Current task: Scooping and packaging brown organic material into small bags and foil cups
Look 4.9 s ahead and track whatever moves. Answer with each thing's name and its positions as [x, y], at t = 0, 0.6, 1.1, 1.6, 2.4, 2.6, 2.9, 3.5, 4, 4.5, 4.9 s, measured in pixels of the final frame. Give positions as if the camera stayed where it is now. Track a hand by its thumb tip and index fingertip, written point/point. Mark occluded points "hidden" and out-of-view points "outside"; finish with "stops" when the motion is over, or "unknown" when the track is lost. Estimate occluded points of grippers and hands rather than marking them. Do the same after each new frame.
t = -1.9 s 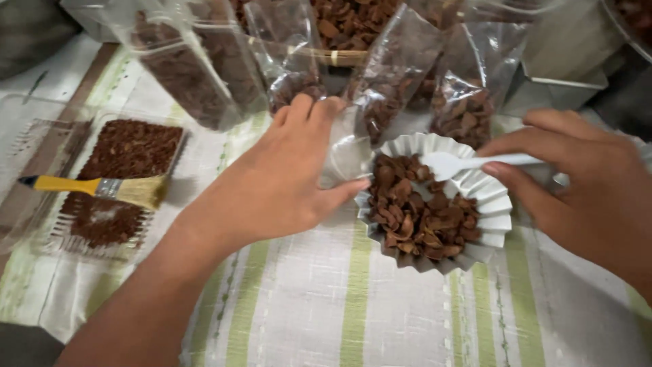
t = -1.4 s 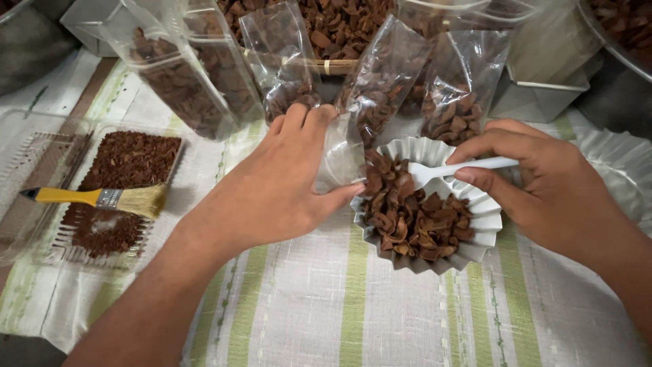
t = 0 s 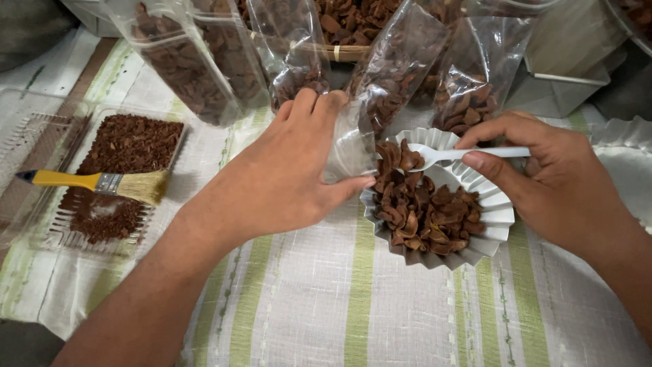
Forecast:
white plastic spoon: [456, 155] [468, 130] [466, 116] [461, 138] [454, 165] [443, 156] [415, 119] [370, 127] [422, 119] [509, 173] [484, 203]
small clear plastic bag: [346, 148] [347, 156] [349, 138] [354, 148] [330, 120] [314, 99] [287, 85] [296, 95] [302, 94] [366, 187] [369, 185]
left hand: [372, 186]/[350, 119] [387, 194]/[364, 121] [383, 174]/[346, 124] [387, 183]/[357, 116] [368, 154]/[330, 83] [356, 131]/[316, 72] [330, 110]/[276, 47] [331, 122]/[284, 71] [336, 123]/[288, 71] [388, 226]/[386, 141] [397, 227]/[388, 148]
right hand: [468, 158]/[458, 148] [492, 133]/[486, 116] [507, 122]/[489, 98] [504, 171]/[484, 153] [495, 190]/[468, 177] [484, 184]/[462, 159] [429, 122]/[422, 114] [375, 118]/[373, 125] [428, 109]/[429, 116] [568, 172]/[556, 165] [507, 194]/[495, 197]

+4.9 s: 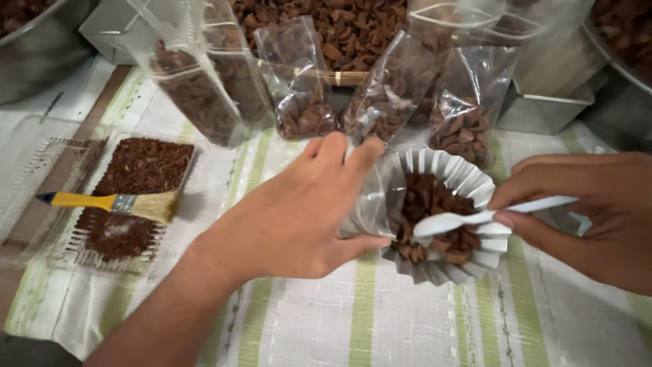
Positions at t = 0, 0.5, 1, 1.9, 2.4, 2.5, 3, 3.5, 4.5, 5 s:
white plastic spoon: [479, 217] [489, 180] [471, 194] [477, 180] [384, 195] [404, 170] [475, 177] [463, 203] [466, 191] [416, 169]
small clear plastic bag: [369, 202] [354, 183] [353, 172] [362, 186] [368, 196] [369, 186] [364, 171] [363, 173] [363, 178] [372, 179]
left hand: [396, 241]/[386, 166] [376, 219]/[343, 154] [375, 207]/[353, 142] [385, 218]/[365, 160] [400, 232]/[368, 178] [396, 220]/[369, 154] [392, 207]/[352, 158] [388, 208]/[359, 144] [389, 210]/[366, 153] [398, 211]/[373, 152]
right hand: [501, 208]/[489, 211] [510, 176]/[504, 185] [479, 196]/[479, 192] [485, 191]/[478, 177] [434, 208]/[401, 186] [459, 190]/[414, 164] [509, 189]/[482, 171] [481, 209]/[460, 191] [486, 197]/[469, 179] [477, 183]/[428, 158]

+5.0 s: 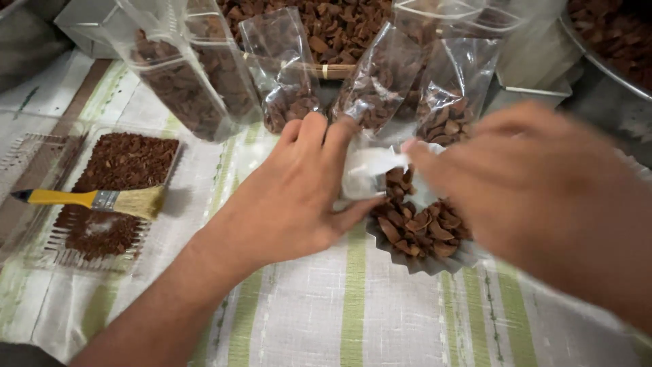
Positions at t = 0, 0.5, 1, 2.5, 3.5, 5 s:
white plastic spoon: [399, 160] [446, 177] [449, 185] [402, 163] [436, 199] [457, 179]
left hand: [383, 203]/[357, 144] [379, 194]/[347, 137] [378, 193]/[346, 130] [398, 209]/[375, 135] [383, 202]/[350, 149] [382, 205]/[359, 142]
right hand: [460, 173]/[411, 149] [465, 189]/[445, 173] [462, 189]/[446, 177] [438, 171]/[405, 153] [455, 206]/[432, 190] [478, 181]/[464, 168]

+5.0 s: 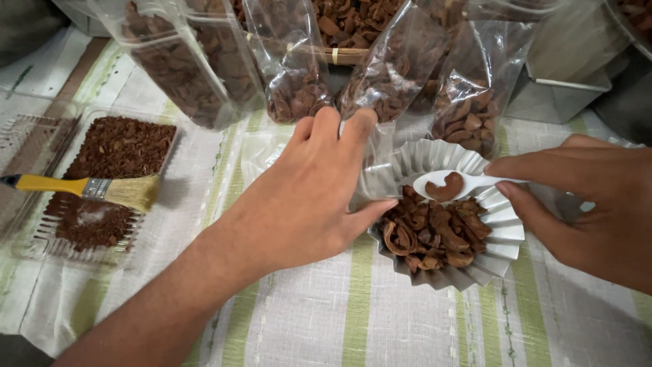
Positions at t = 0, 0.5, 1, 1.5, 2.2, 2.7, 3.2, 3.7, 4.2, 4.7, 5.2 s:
white plastic spoon: [479, 181] [458, 192] [484, 172] [382, 165] [450, 178] [448, 210] [466, 196] [459, 143] [402, 168] [515, 146] [459, 202]
small clear plastic bag: [372, 165] [373, 165] [367, 158] [369, 164] [370, 159] [357, 157] [361, 154] [381, 174] [374, 179] [375, 164] [387, 172]
left hand: [395, 207]/[372, 137] [396, 203]/[363, 147] [400, 202]/[360, 138] [401, 204]/[376, 132] [393, 195]/[362, 130] [387, 193]/[352, 130] [392, 191]/[358, 124] [419, 215]/[388, 146] [410, 218]/[382, 133] [403, 189]/[372, 144] [409, 200]/[372, 152]
right hand: [502, 185]/[488, 169] [475, 205]/[455, 186] [499, 182]/[484, 160] [437, 191]/[391, 157] [494, 188]/[455, 171] [470, 217]/[441, 202] [492, 207]/[465, 182] [499, 163]/[457, 135] [497, 151]/[414, 167] [534, 149]/[512, 148] [471, 212]/[452, 202]

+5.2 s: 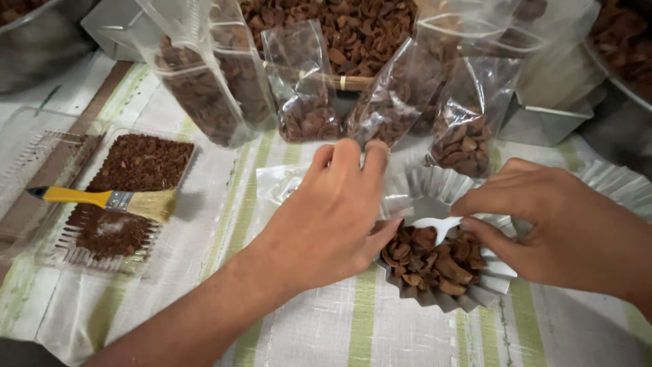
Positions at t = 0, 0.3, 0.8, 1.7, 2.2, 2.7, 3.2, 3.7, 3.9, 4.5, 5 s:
white plastic spoon: [453, 221] [462, 218] [464, 211] [491, 162] [436, 152] [521, 182] [484, 238] [478, 247] [476, 223] [501, 176] [500, 189]
small clear plastic bag: [385, 192] [381, 187] [376, 183] [374, 180] [374, 181] [375, 178] [379, 182] stops
left hand: [405, 219]/[370, 173] [406, 215]/[360, 170] [406, 212]/[363, 158] [402, 217]/[373, 143] [407, 221]/[377, 148] [391, 209]/[364, 168] [403, 212]/[364, 168] [402, 212]/[365, 169] [404, 214]/[365, 169] [405, 215]/[365, 155] [403, 219]/[364, 166]
right hand: [465, 231]/[446, 221] [476, 228]/[451, 210] [482, 221]/[463, 202] [516, 164]/[498, 141] [473, 152]/[438, 150] [558, 181]/[544, 175] [496, 226]/[488, 235] [491, 245]/[488, 254] [491, 225]/[479, 217] [528, 181]/[518, 168] [524, 196]/[514, 183]

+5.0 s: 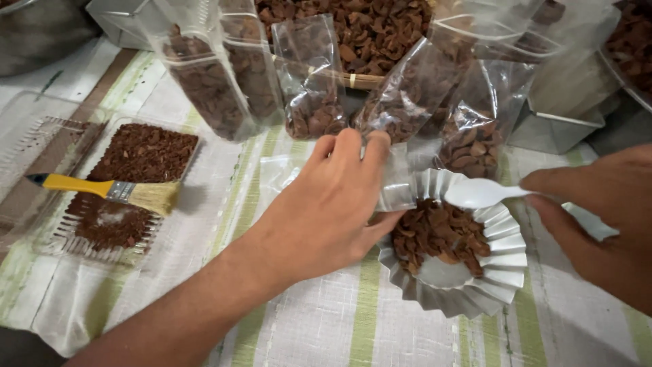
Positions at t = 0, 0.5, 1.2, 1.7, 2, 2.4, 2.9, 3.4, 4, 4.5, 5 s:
white plastic spoon: [507, 192] [472, 201] [470, 201] [491, 189] [509, 176] [414, 176] [464, 174] [501, 172] [477, 225] [473, 216] [476, 205]
left hand: [409, 218]/[373, 162] [410, 215]/[369, 163] [411, 208]/[370, 144] [409, 211]/[377, 138] [409, 214]/[386, 142] [423, 226]/[394, 148] [422, 220]/[392, 149] [410, 207]/[383, 151] [414, 209]/[371, 164] [412, 208]/[383, 140] [414, 208]/[383, 142]
right hand: [532, 199]/[522, 186] [481, 214]/[468, 196] [482, 212]/[471, 195] [500, 193]/[498, 185] [522, 177]/[518, 166] [453, 188]/[437, 183] [477, 184]/[454, 221] [519, 182]/[498, 167] [500, 232]/[477, 212] [494, 228]/[474, 208] [495, 215]/[482, 196]

